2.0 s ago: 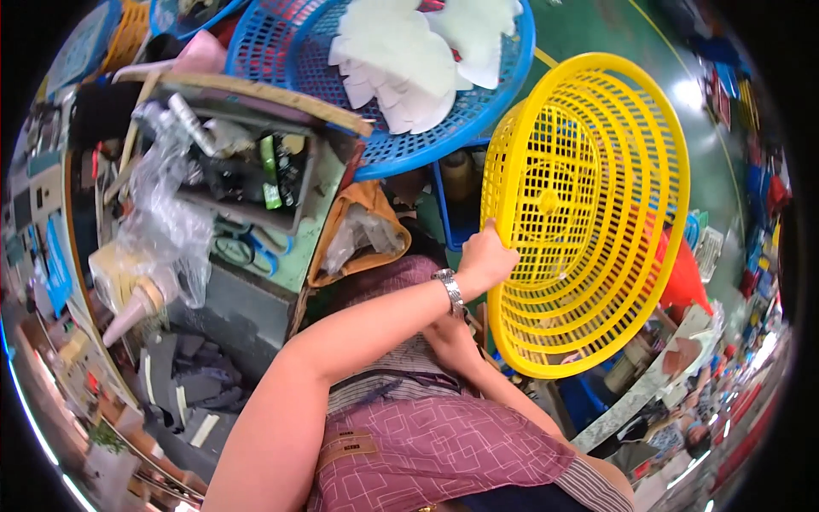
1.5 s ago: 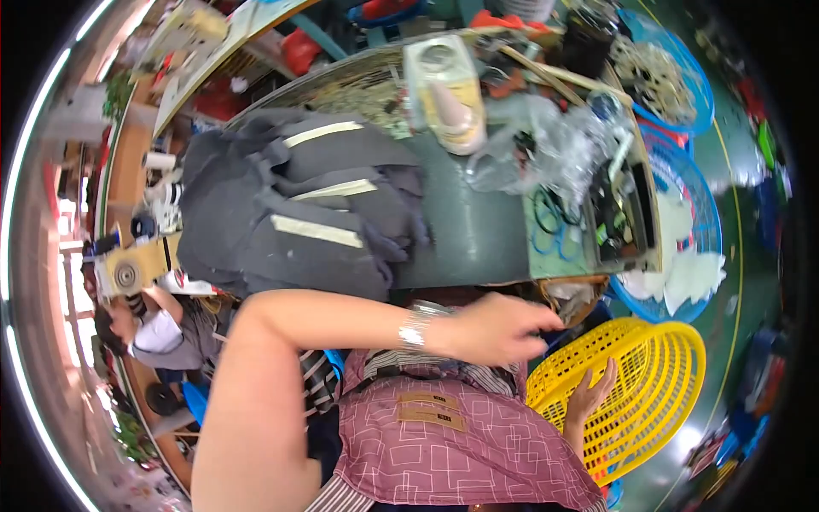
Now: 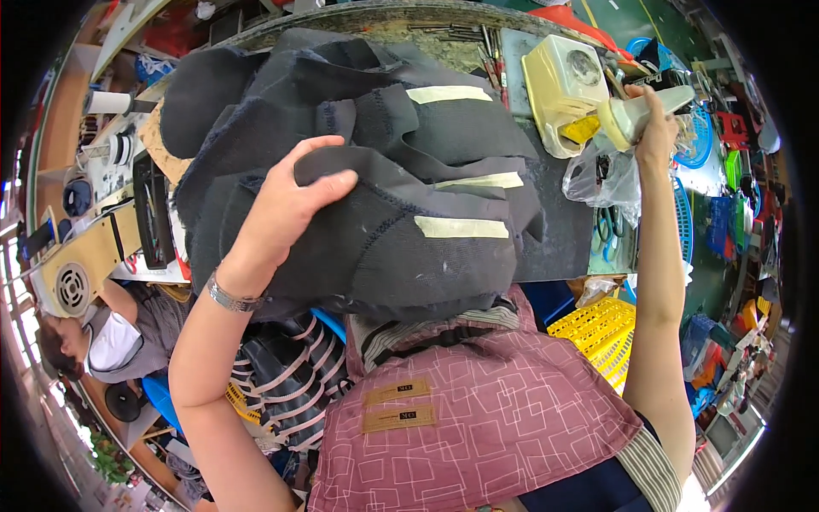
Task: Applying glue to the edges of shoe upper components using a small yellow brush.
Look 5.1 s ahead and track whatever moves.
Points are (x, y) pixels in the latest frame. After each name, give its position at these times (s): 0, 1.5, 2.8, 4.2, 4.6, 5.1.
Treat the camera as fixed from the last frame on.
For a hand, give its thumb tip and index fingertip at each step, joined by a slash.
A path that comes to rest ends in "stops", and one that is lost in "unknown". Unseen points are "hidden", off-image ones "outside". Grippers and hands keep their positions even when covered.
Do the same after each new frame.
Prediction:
pale yellow glue dispenser with conical spout: (576, 92) (553, 88) stops
small yellow glue brush: (581, 128) (581, 128) (577, 125) (405, 175) (530, 163) (421, 276)
dark grey shoe upper: (377, 243) (370, 255) (355, 265) (371, 265) (327, 280) (144, 211)
dark grey shoe upper: hidden hidden hidden hidden (277, 243) (342, 274)
left hand: (351, 175)/(347, 147) (334, 180)/(341, 184) (340, 302)/(345, 271) (319, 189)/(341, 187) (341, 360)/(346, 346) (46, 302)/(48, 290)
right hand: (647, 88)/(634, 87) (411, 212)/(392, 200) (549, 155)/(547, 149) (345, 225)/(369, 183) (513, 145)/(488, 140) (446, 269)/(411, 253)

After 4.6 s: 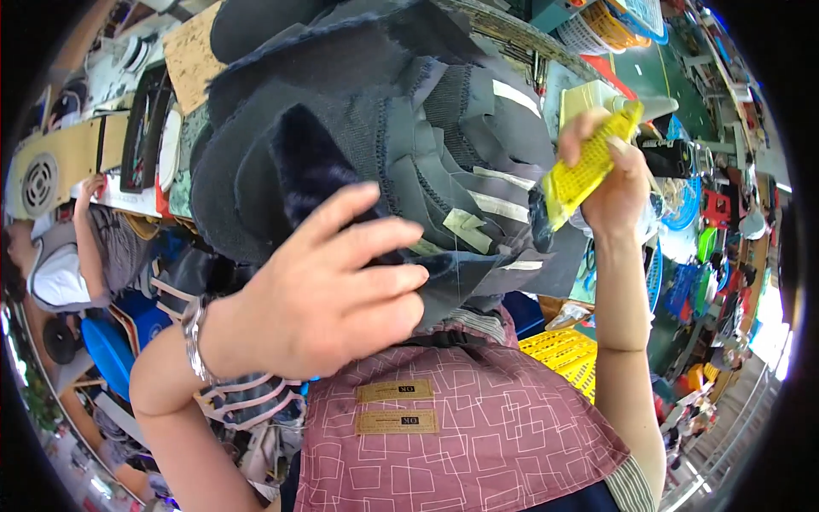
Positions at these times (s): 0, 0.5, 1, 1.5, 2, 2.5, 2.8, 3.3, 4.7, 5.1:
small yellow glue brush: (585, 169) (456, 256) (472, 290) (496, 271) (402, 151) (427, 140) (424, 247) (491, 186) (532, 111) (475, 156)
dark grey shoe upper: (358, 230) (146, 110) hidden hidden hidden hidden hidden hidden hidden hidden
dark grey shoe upper: (346, 160) (370, 231) (384, 260) (388, 248) (394, 255) (396, 253) (368, 238) (137, 160) (168, 120) (168, 120)
dark grey shoe upper: hidden hidden (305, 109) (305, 109) (305, 109) (305, 109) (305, 109) (305, 109) (346, 191) (338, 204)
right hand: (597, 145)/(570, 137) (470, 251)/(438, 228) (466, 275)/(424, 259) (515, 242)/(485, 216) (407, 164)/(421, 140) (388, 159)/(421, 134) (421, 262)/(455, 242) (457, 206)/(471, 192) (520, 147)/(521, 92) (415, 190)/(455, 164)

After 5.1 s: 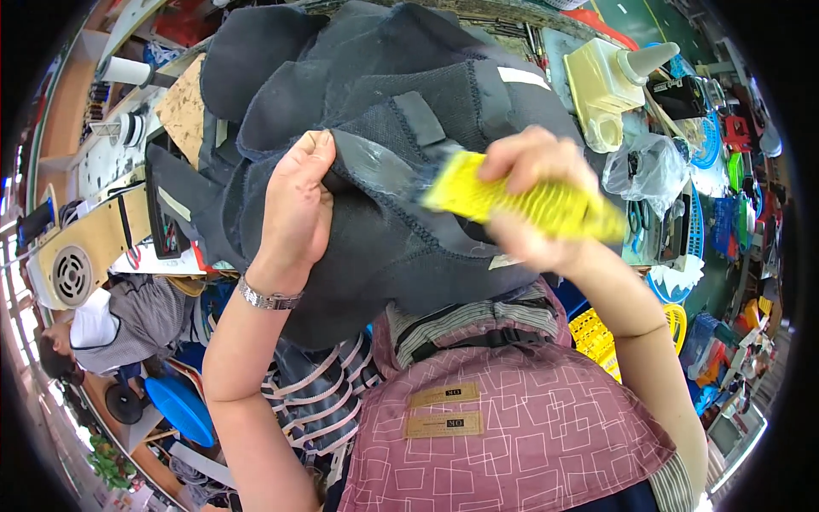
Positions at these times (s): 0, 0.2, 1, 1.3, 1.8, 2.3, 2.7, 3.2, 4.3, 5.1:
small yellow glue brush: (518, 198) (505, 252) (480, 188) (488, 183) (518, 198) (644, 235) (623, 269) (536, 196) (639, 143) (646, 152)
dark grey shoe upper: (384, 237) (384, 234) (387, 364) (172, 261) (181, 197) (181, 197) (181, 197) (181, 197) hidden hidden
dark grey shoe upper: hidden (393, 144) (393, 144) (393, 144) (380, 207) (449, 248) (445, 253) (449, 259) (164, 229) (228, 205)
left hand: (324, 130)/(345, 140) (306, 135)/(332, 142) (109, 407)/(113, 392) (87, 305)/(91, 309) (303, 198)/(292, 186) (492, 236)/(491, 169) (481, 181)/(467, 187) (444, 165)/(454, 176) (103, 271)/(100, 274) (180, 172)/(147, 157)
right hand: (459, 216)/(493, 183) (479, 265)/(504, 246) (480, 205)/(496, 197) (491, 200)/(501, 190) (504, 211)/(519, 188) (616, 224)/(615, 207) (603, 291)/(627, 239) (524, 203)/(539, 188) (645, 144)/(640, 142) (661, 159)/(650, 151)

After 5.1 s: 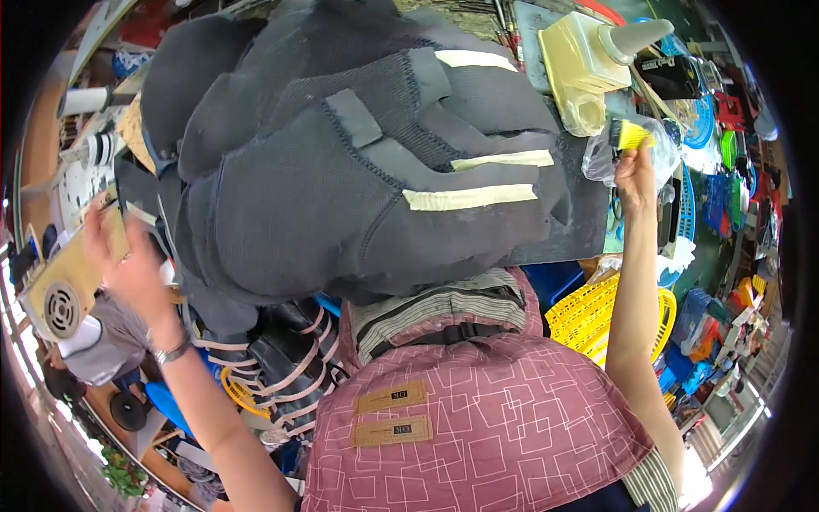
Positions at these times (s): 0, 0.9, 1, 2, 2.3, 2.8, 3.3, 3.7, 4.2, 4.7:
small yellow glue brush: (631, 134) (447, 215) (447, 214) (457, 144) (502, 219) (503, 150) (441, 232) (295, 196) (499, 172) (371, 326)
dark grey shoe upper: (352, 205) (347, 227) (344, 220) (382, 223) (374, 223) (330, 239) (187, 214) (179, 278) (175, 285) (175, 285)
dark grey shoe upper: (384, 102) (384, 102) (384, 102) (384, 102) (384, 102) (384, 102) (384, 102) (384, 102) (384, 102) (348, 246)
left hand: (131, 214)/(100, 204) (362, 147)/(343, 138) (326, 125)/(325, 121) (296, 141)/(319, 131) (299, 145)/(319, 137) (76, 327)/(82, 322) (111, 274)/(107, 276) (102, 294)/(110, 298) (364, 271)/(304, 218) (350, 207)/(414, 163)
right hand: (648, 142)/(636, 134) (485, 193)/(447, 190) (480, 198)/(446, 192) (427, 157)/(446, 134) (470, 219)/(485, 201) (501, 176)/(499, 160) (404, 263)/(375, 172) (273, 233)/(280, 213) (464, 193)/(428, 154) (394, 314)/(335, 290)

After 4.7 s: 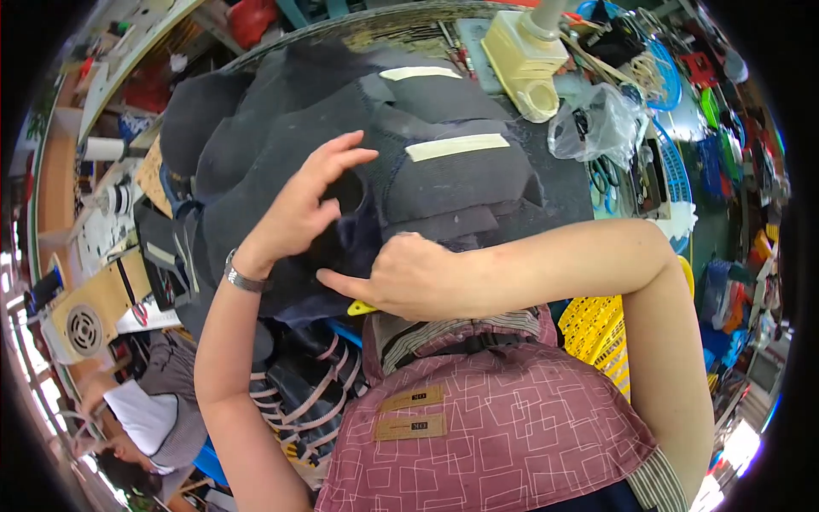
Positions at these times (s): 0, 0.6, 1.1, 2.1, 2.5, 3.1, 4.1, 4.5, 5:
small yellow glue brush: (363, 307) (439, 234) (550, 159) (408, 148) (424, 152) (586, 78) (464, 59) (412, 74) (468, 93)
dark grey shoe upper: (339, 243) (343, 205) (354, 223) (389, 254) (378, 256) (162, 274) (182, 238) (182, 238) hidden
dark grey shoe upper: (403, 173) (403, 173) (403, 173) (403, 173) (403, 173) (403, 173) (375, 175) (381, 181) (371, 283)
left hand: (332, 203)/(374, 157) (326, 131)/(312, 134) (356, 170)/(347, 151) (329, 197)/(348, 194) (298, 200)/(346, 186) (120, 328)/(132, 320) (337, 116)/(349, 114) (320, 111)/(336, 116) (157, 258)/(188, 254)
right hand: (384, 295)/(328, 276) (480, 245)/(463, 227) (525, 143)/(507, 116) (406, 162)/(404, 141) (406, 178)/(412, 149) (625, 74)/(598, 70) (481, 52)/(466, 44) (401, 83)/(410, 71) (461, 93)/(434, 91)

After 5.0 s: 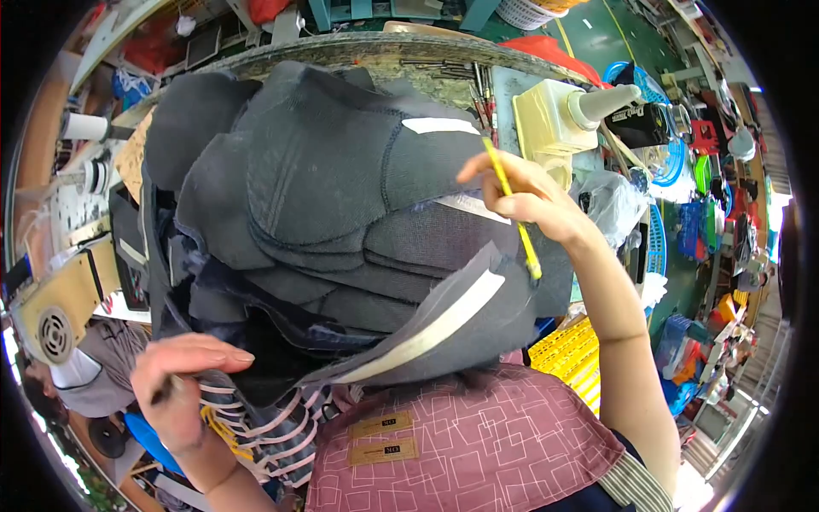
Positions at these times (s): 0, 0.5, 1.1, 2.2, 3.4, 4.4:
small yellow glue brush: (512, 207) (567, 226) (429, 291) (402, 265) (353, 220) (392, 188)
dark grey shoe upper: (358, 339) (160, 268) stops
dark grey shoe upper: (352, 160) (306, 183) (228, 145) (330, 267) (334, 264) (326, 276)
left hand: (172, 380)/(198, 356) (439, 223)/(422, 213) unknown
right hand: (507, 211)/(475, 186) (519, 275)/(505, 224) (412, 306)/(392, 270) (409, 215)/(388, 230) (331, 227)/(358, 207) (358, 203)/(380, 179)

